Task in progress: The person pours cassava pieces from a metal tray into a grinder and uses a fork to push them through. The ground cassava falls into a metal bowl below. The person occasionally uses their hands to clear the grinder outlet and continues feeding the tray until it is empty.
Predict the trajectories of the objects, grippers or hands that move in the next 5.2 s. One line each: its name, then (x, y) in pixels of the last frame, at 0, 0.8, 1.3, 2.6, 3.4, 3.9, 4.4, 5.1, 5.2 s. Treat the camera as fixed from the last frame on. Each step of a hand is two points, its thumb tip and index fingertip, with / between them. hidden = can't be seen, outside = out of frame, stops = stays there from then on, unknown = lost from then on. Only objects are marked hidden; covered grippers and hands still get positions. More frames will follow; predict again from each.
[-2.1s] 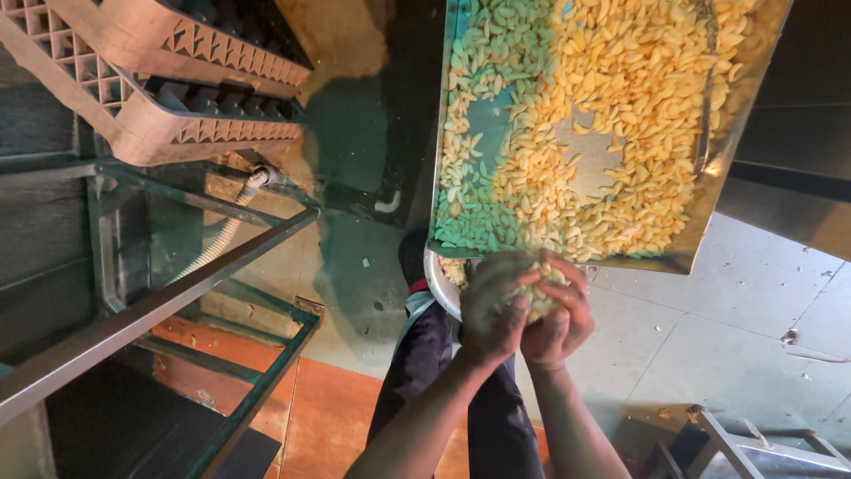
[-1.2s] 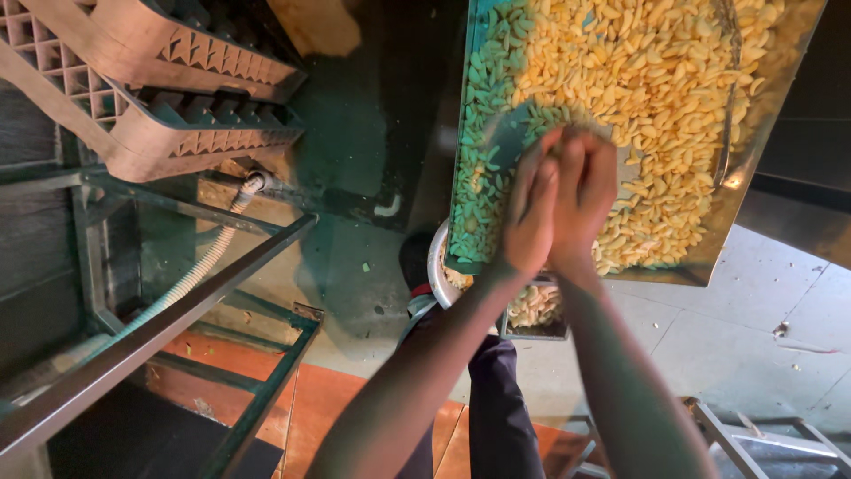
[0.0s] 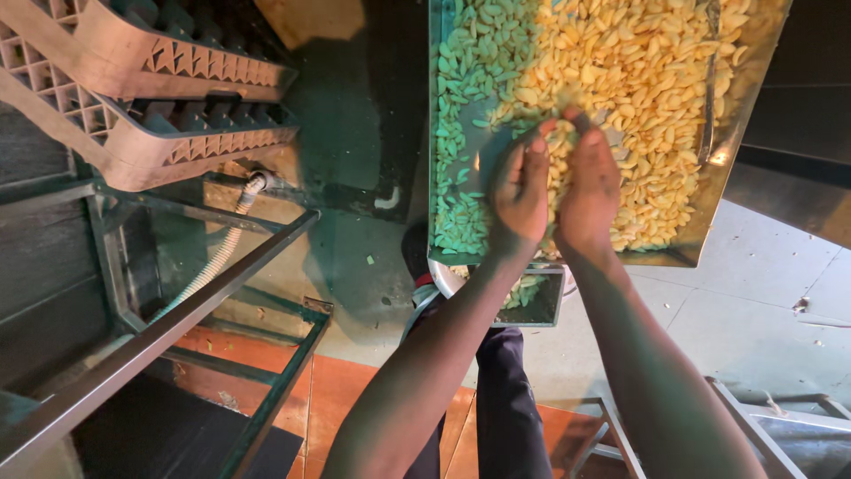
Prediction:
metal fork: (709, 88) (709, 88) (709, 88) (765, 174) outside (700, 422) (658, 397) (750, 411) (739, 405)
handful of pale cassava pieces: (558, 170) (567, 262) hidden (534, 376) (534, 376) (563, 346) hidden hidden hidden
left hand: (539, 148)/(552, 130) (557, 242)/(561, 215) (526, 286)/(542, 271) (544, 42)/(531, 19) outside/(518, 42) outside outside outside outside
right hand: (590, 137)/(566, 113) (607, 253)/(574, 232) (582, 294)/(549, 281) (708, 277)/(721, 260) outside (566, 405)/(569, 398) (544, 404)/(553, 378) (613, 451)/(633, 452) (627, 442)/(633, 440)

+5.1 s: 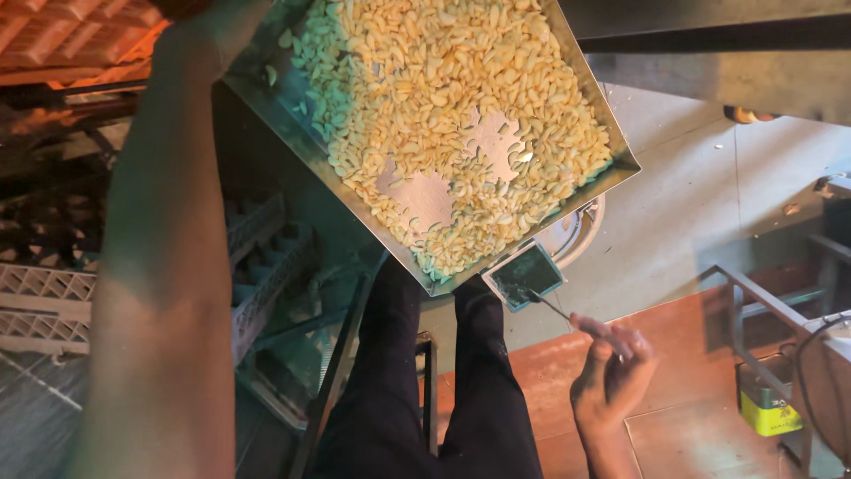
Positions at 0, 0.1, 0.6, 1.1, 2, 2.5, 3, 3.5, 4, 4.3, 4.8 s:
metal fork: (558, 311) (563, 305) (547, 199) (488, 195) (595, 276) (556, 287) (553, 304) (513, 294) (555, 290) (573, 329) (513, 277)
left hand: (268, 4)/outside (273, 4)/outside (268, 3)/(261, 5) (242, 11)/(251, 38) (258, 2)/(258, 25) outside/(256, 9) outside/(254, 5) (253, 3)/(258, 2) outside (255, 2)/outside outside
right hand: (602, 345)/(621, 335) (613, 329)/(623, 322) (591, 251)/(581, 241) (518, 241)/(528, 233) (661, 308)/(686, 310) (566, 314)/(560, 304) (548, 329)/(544, 323) (523, 328)/(514, 310) (567, 341)/(582, 331) (603, 372)/(616, 374) (527, 307)/(522, 292)

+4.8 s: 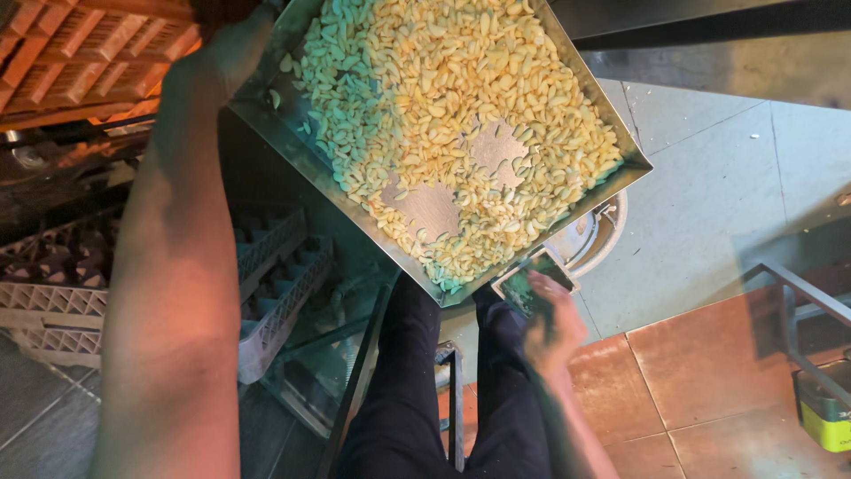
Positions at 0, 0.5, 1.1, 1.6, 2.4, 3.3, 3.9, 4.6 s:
metal fork: (535, 279) (562, 290) (577, 323) (563, 313) (588, 329) (569, 304) (592, 345) (538, 295)
left hand: (265, 29)/(267, 20) (255, 15)/(263, 24) (266, 39)/(264, 33) (264, 32)/(254, 23) (249, 36)/(251, 24) (249, 33)/(249, 35) (259, 39)/(260, 38) (259, 10)/(262, 10)
right hand: (560, 309)/(552, 293) (587, 326)/(586, 323) (628, 365)/(639, 365) (588, 330)/(583, 319) (635, 373)/(638, 372) (592, 330)/(589, 324) (633, 387)/(634, 378) (553, 320)/(542, 297)

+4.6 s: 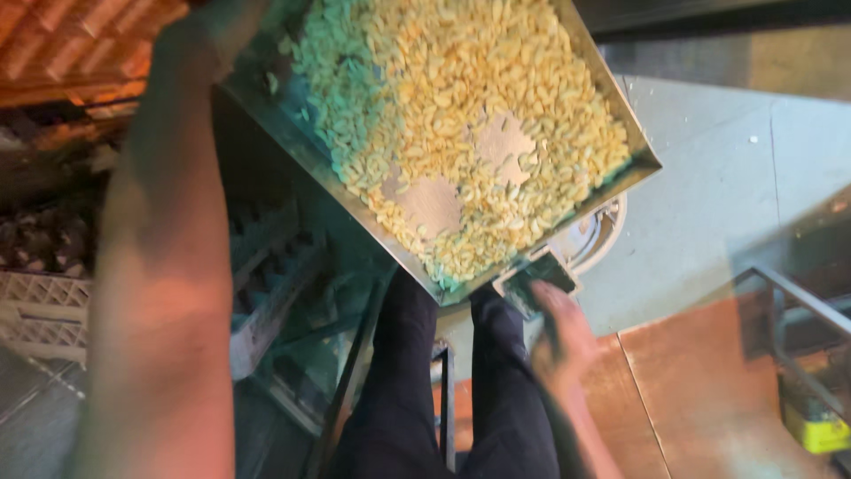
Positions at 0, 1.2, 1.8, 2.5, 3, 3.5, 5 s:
metal fork: (539, 289) (539, 299) (578, 326) (567, 312) (530, 284) (518, 285) (559, 314)
left hand: (256, 7)/(257, 7) outside outside (253, 10)/(247, 6) (249, 24)/(253, 12) (255, 20)/(256, 10) outside/(240, 16)
right hand: (554, 313)/(543, 291) (557, 320)/(547, 311) (617, 350)/(619, 349) (601, 330)/(605, 323) (553, 289)/(552, 279) (534, 305)/(525, 287) (562, 361)/(562, 355)

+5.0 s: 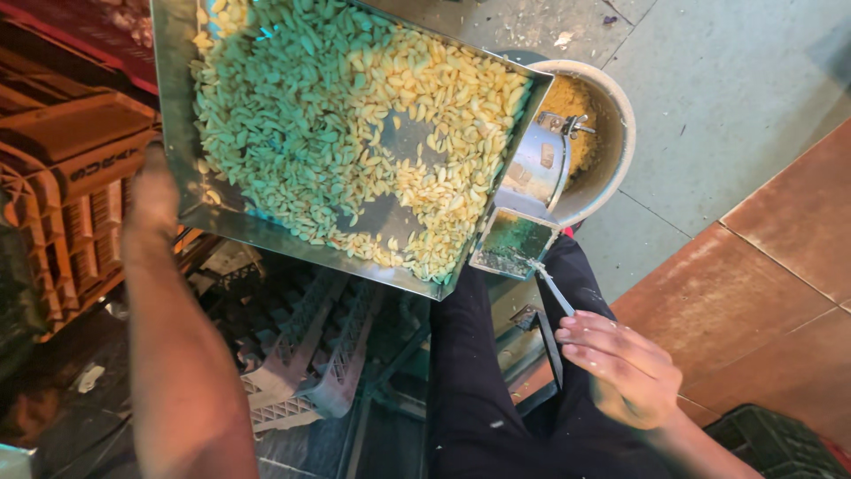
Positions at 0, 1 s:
metal fork: (558, 295) (521, 232)
left hand: (155, 148)/(185, 161) (122, 133)/(161, 141)
right hand: (585, 349)/(575, 346) (535, 251)/(528, 249)

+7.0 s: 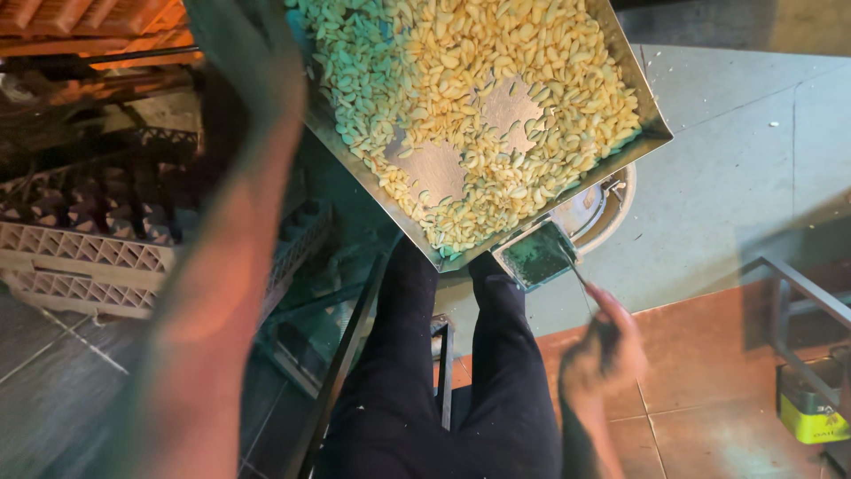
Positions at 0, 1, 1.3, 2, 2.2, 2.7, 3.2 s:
metal fork: (580, 275) (511, 247) (557, 257) (514, 283) (548, 331) hidden hidden
left hand: outside (295, 68)/(252, 69) (287, 59)/(236, 59) (459, 359)/(454, 341) (547, 390)/(568, 375) (400, 256)/(407, 253) (387, 268)/(380, 259)
right hand: (605, 303)/(605, 290) (524, 260)/(515, 245) (591, 284)/(588, 269) (551, 337)/(554, 335) (559, 399)/(553, 380) (565, 228)/(574, 219) (554, 255)/(572, 243)

